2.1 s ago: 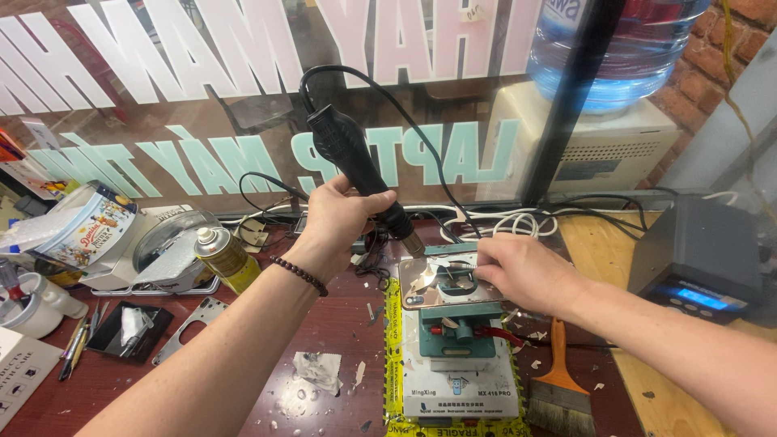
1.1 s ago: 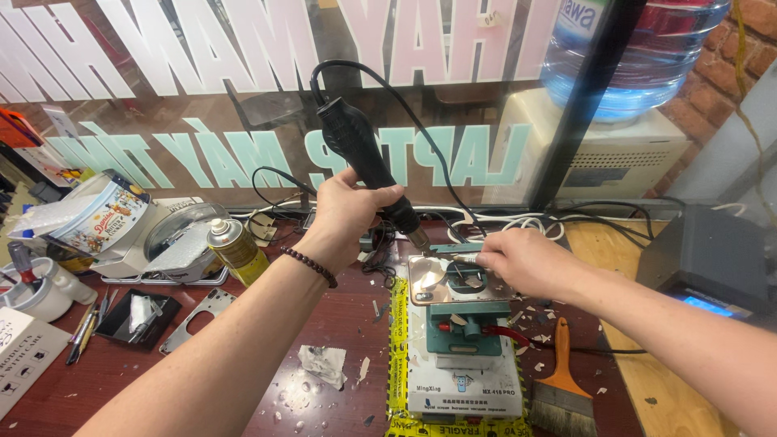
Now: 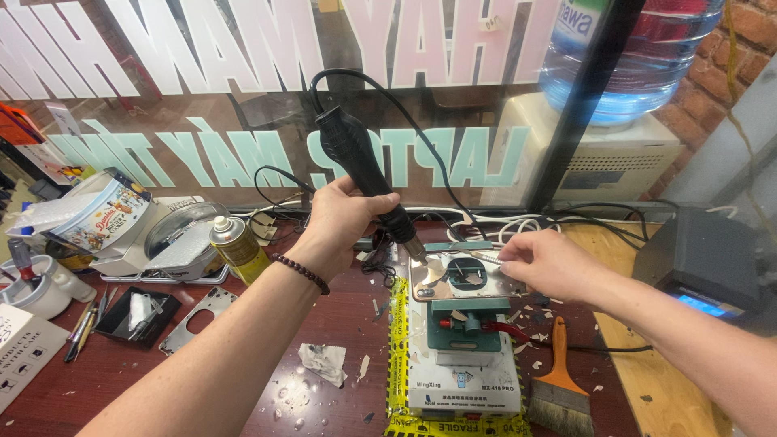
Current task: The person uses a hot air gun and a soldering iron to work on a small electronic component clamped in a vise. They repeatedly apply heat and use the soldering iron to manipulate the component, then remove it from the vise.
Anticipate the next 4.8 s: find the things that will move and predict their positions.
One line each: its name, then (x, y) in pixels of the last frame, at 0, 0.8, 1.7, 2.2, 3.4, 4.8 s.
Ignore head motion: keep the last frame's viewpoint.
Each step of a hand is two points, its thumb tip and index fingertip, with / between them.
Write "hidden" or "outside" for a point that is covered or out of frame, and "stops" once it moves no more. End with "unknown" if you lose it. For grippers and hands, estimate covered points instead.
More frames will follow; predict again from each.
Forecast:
thin silver metal blade tool: (486, 259) (486, 260) (471, 252) (481, 252) (466, 252) (465, 262)
right hand: (500, 267)/(503, 263) (503, 265)/(500, 255) (492, 249)/(486, 246) (493, 260)/(491, 253) (482, 255)/(482, 247) (482, 264)/(482, 259)

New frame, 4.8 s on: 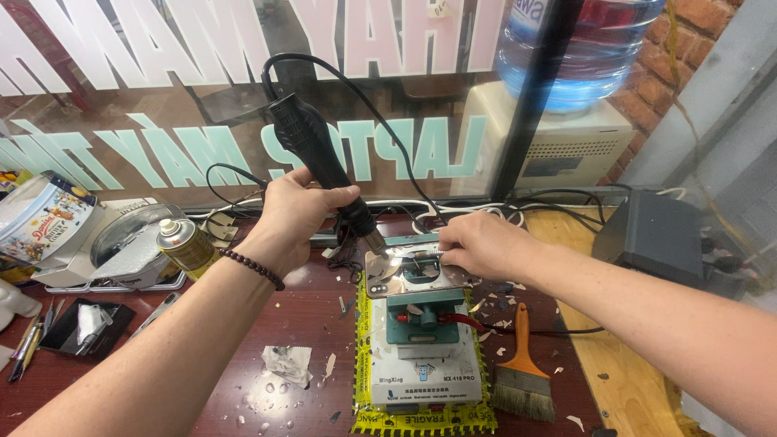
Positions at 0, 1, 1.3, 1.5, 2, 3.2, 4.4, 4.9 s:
black hot air gun: (324, 168) (311, 169) (296, 171) (297, 173) (315, 170) (312, 169) (314, 172) (320, 172)
left hand: (355, 192)/(349, 181) (341, 194)/(337, 184) (327, 194)/(321, 185) (327, 196)/(320, 189) (347, 194)/(340, 185) (342, 195)/(336, 185) (345, 197)/(338, 186) (351, 197)/(343, 184)

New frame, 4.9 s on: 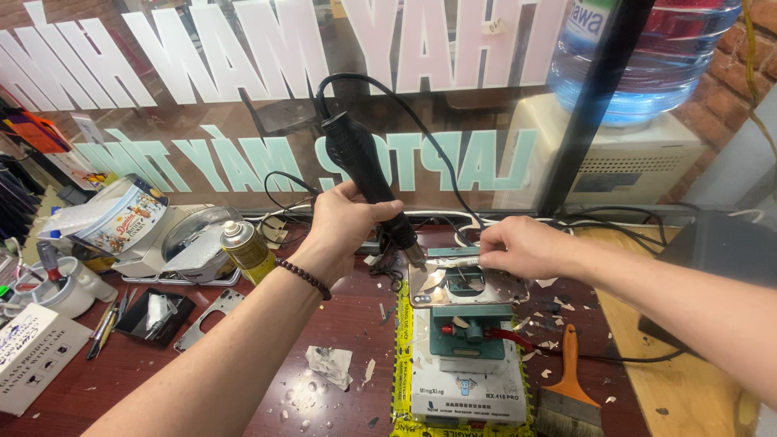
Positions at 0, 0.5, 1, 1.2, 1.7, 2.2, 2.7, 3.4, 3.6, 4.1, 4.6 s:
black hot air gun: (370, 182) (366, 180) (365, 180) (363, 179) (355, 181) (350, 182) (356, 181) (358, 180) (357, 181) (358, 184) (349, 187)
left hand: (398, 207)/(391, 194) (391, 203)/(387, 192) (390, 205)/(385, 194) (388, 205)/(383, 194) (382, 204)/(377, 194) (377, 206)/(372, 197) (385, 206)/(378, 197) (384, 204)/(379, 194) (384, 206)/(379, 195) (383, 208)/(377, 198) (378, 210)/(372, 200)
right hand: (483, 263)/(489, 264) (482, 264)/(489, 265) (480, 261)/(485, 266) (479, 262)/(483, 268) (480, 259)/(485, 265) (487, 270)/(499, 272) (483, 272)/(494, 271) (478, 266)/(485, 268) (477, 264)/(484, 266) (478, 258)/(484, 262) (463, 256)/(474, 257)

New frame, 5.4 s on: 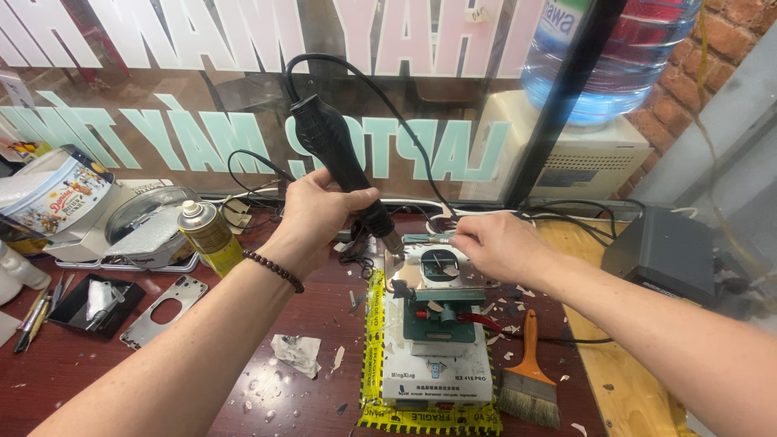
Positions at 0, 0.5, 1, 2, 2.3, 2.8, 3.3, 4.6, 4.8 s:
black hot air gun: (346, 169) (320, 159) (334, 166) (345, 171) (346, 168) (343, 169) (350, 174) (335, 170) (334, 174)
thin silver metal blade tool: (444, 237) (429, 244) (447, 248) (435, 242) stops
left hand: (373, 194)/(368, 185) (353, 183)/(343, 176) (364, 193)/(357, 185) (371, 197)/(365, 188) (374, 193)/(367, 184) (372, 194)/(363, 184) (378, 195)/(371, 185) (363, 194)/(356, 185) (363, 196)/(356, 186)
right hand: (452, 242)/(463, 245) (436, 240)/(446, 241) (463, 248)/(465, 245) (445, 240)/(446, 236) (447, 242)/(447, 239) (446, 243)/(452, 243) (447, 239)/(443, 233) (447, 248)/(454, 239) (445, 243)/(452, 233)

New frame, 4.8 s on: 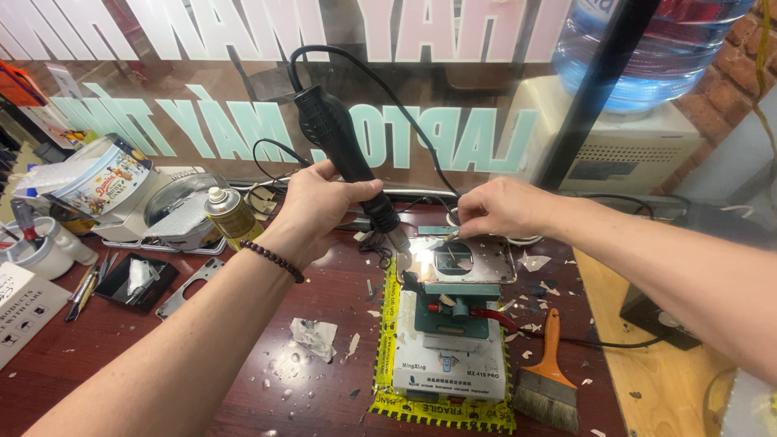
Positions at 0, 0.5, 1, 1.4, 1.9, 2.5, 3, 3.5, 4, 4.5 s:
black hot air gun: (351, 163) (352, 164) (352, 161) (351, 164) (372, 171) (371, 171) (373, 172) (367, 162) (361, 167) (365, 168)
thin silver metal blade tool: (449, 238) (444, 242) (446, 245) (452, 247) (479, 269) (470, 279) (465, 282) (474, 273) (469, 282) (465, 288)
left hand: (378, 185)/(373, 175) (379, 187)/(374, 177) (380, 186)/(374, 176) (376, 187)/(370, 180) (396, 198)/(393, 187) (395, 201)/(391, 191) (399, 197)/(395, 190) (391, 188)/(386, 179) (385, 194)/(382, 185) (387, 196)/(386, 185)
right hand: (464, 236)/(472, 226) (456, 239)/(463, 234) (453, 241)/(464, 242) (461, 243)/(475, 241) (500, 269)/(494, 260) (490, 278)/(488, 277) (483, 286)/(482, 288) (489, 275)/(488, 280) (488, 288)/(493, 286) (482, 297)/(484, 298)

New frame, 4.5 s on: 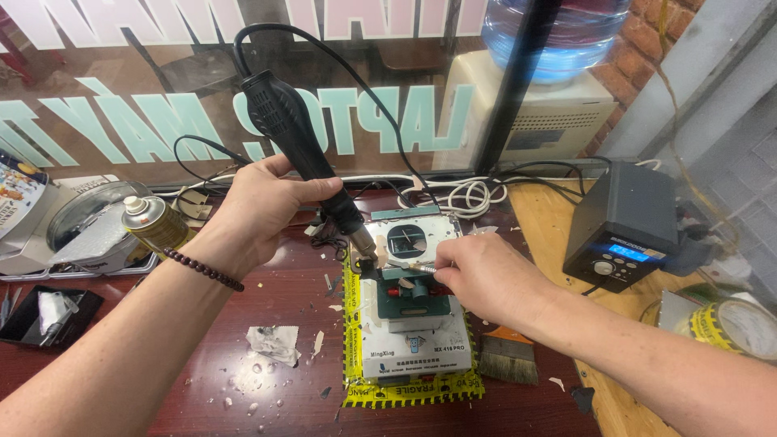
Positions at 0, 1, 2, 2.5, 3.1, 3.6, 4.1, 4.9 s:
black hot air gun: (306, 158) (249, 145) (296, 142) (333, 152) (337, 158) (314, 139) (313, 138) (315, 148)
thin silver metal blade tool: (424, 268) (357, 238) (447, 253) (440, 265) (438, 259) (442, 259) (433, 231) (413, 224)
left hand: (334, 185)/(331, 174) (283, 173)/(279, 163) (326, 167)/(321, 157) (360, 179)/(357, 167) (362, 183)/(358, 176) (341, 165)/(336, 155) (342, 165)/(337, 155) (345, 171)/(338, 165)
right hand: (441, 275)/(443, 276) (367, 251)/(353, 241) (471, 255)/(467, 249) (459, 270)/(462, 270) (456, 262)/(463, 259) (462, 264)/(468, 264) (449, 223)/(448, 221) (429, 216)/(430, 214)

